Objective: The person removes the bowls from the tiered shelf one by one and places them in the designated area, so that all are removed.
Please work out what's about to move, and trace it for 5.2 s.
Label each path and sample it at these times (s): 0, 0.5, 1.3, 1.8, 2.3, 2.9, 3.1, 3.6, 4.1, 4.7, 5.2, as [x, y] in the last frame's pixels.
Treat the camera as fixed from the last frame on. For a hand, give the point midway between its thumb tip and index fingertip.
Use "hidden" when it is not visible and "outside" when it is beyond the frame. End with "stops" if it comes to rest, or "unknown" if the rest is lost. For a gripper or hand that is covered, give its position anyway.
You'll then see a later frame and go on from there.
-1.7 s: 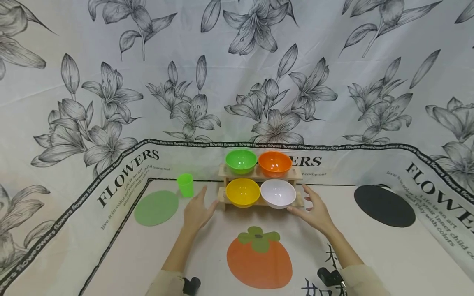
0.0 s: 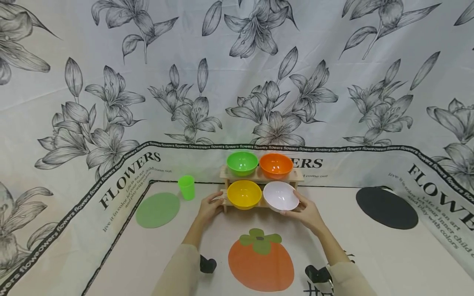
white bowl: [281, 197] [280, 208] [258, 230] [242, 230] [233, 234] stops
right hand: [295, 200] [295, 213] [274, 232] [257, 232] [248, 235] [246, 233] [251, 228] [270, 201] [266, 192] [258, 194] [261, 196]

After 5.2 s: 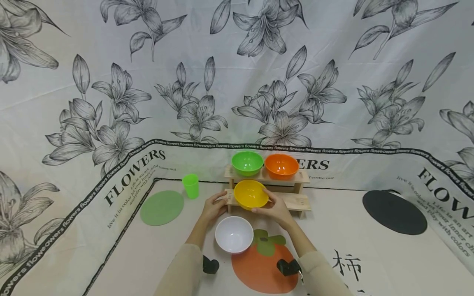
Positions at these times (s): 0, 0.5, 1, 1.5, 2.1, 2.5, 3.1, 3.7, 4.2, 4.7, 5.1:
yellow bowl: [251, 195] [260, 201] [266, 210] [269, 219] [271, 229] [273, 234] stops
right hand: [265, 197] [274, 204] [281, 213] [283, 221] [286, 230] [288, 236] [289, 239] [292, 233] [303, 201] [304, 180] [303, 175]

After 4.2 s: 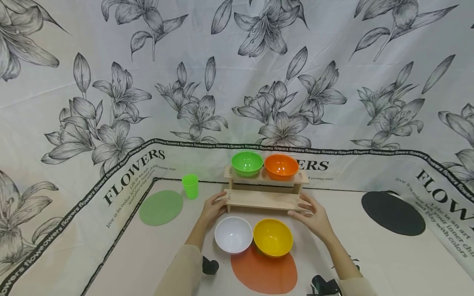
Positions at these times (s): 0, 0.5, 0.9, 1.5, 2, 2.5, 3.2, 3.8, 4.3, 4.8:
orange bowl: [281, 167] [281, 167] [281, 167] [281, 168] [282, 167] [283, 170] [289, 180] [294, 192] [300, 204] [306, 214]
right hand: [303, 201] [303, 180] [302, 175] [296, 171] [296, 169] [297, 172] [304, 184] [308, 195] [316, 207] [321, 216]

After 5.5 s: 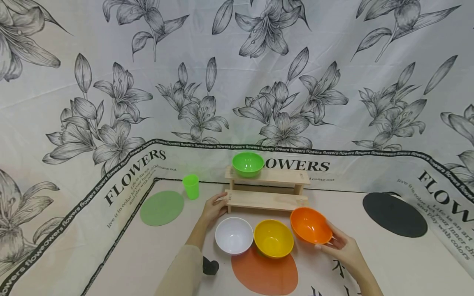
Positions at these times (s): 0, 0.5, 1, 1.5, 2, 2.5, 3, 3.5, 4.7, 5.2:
orange bowl: [311, 226] [311, 232] [312, 238] [314, 240] [314, 241] [309, 237] stops
right hand: [327, 228] [328, 235] [328, 239] [328, 241] [329, 242] [332, 229] [324, 209] [316, 187] [285, 168] [276, 165]

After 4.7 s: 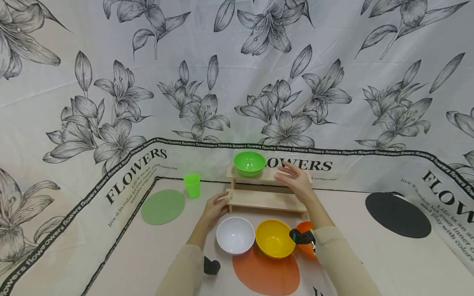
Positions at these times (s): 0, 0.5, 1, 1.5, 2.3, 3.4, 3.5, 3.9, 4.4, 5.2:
green bowl: [250, 164] [250, 164] [250, 164] [250, 163] [251, 165] [269, 176] [271, 178] [280, 188] [293, 198] [313, 209]
right hand: [287, 168] [278, 164] [273, 163] [266, 165] [266, 167] [284, 178] [287, 180] [296, 190] [308, 201] [329, 212]

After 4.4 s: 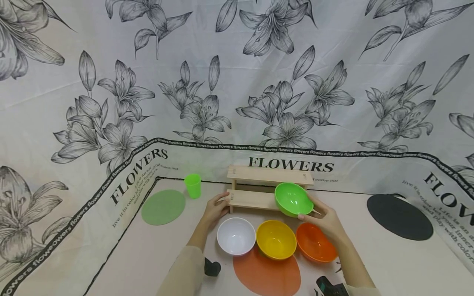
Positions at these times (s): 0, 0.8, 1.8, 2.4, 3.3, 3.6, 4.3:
green bowl: [294, 200] [315, 211] [338, 219] [347, 223] [354, 232] [355, 235] [355, 238]
right hand: [309, 203] [331, 215] [356, 223] [364, 228] [372, 236] [373, 238] [372, 240]

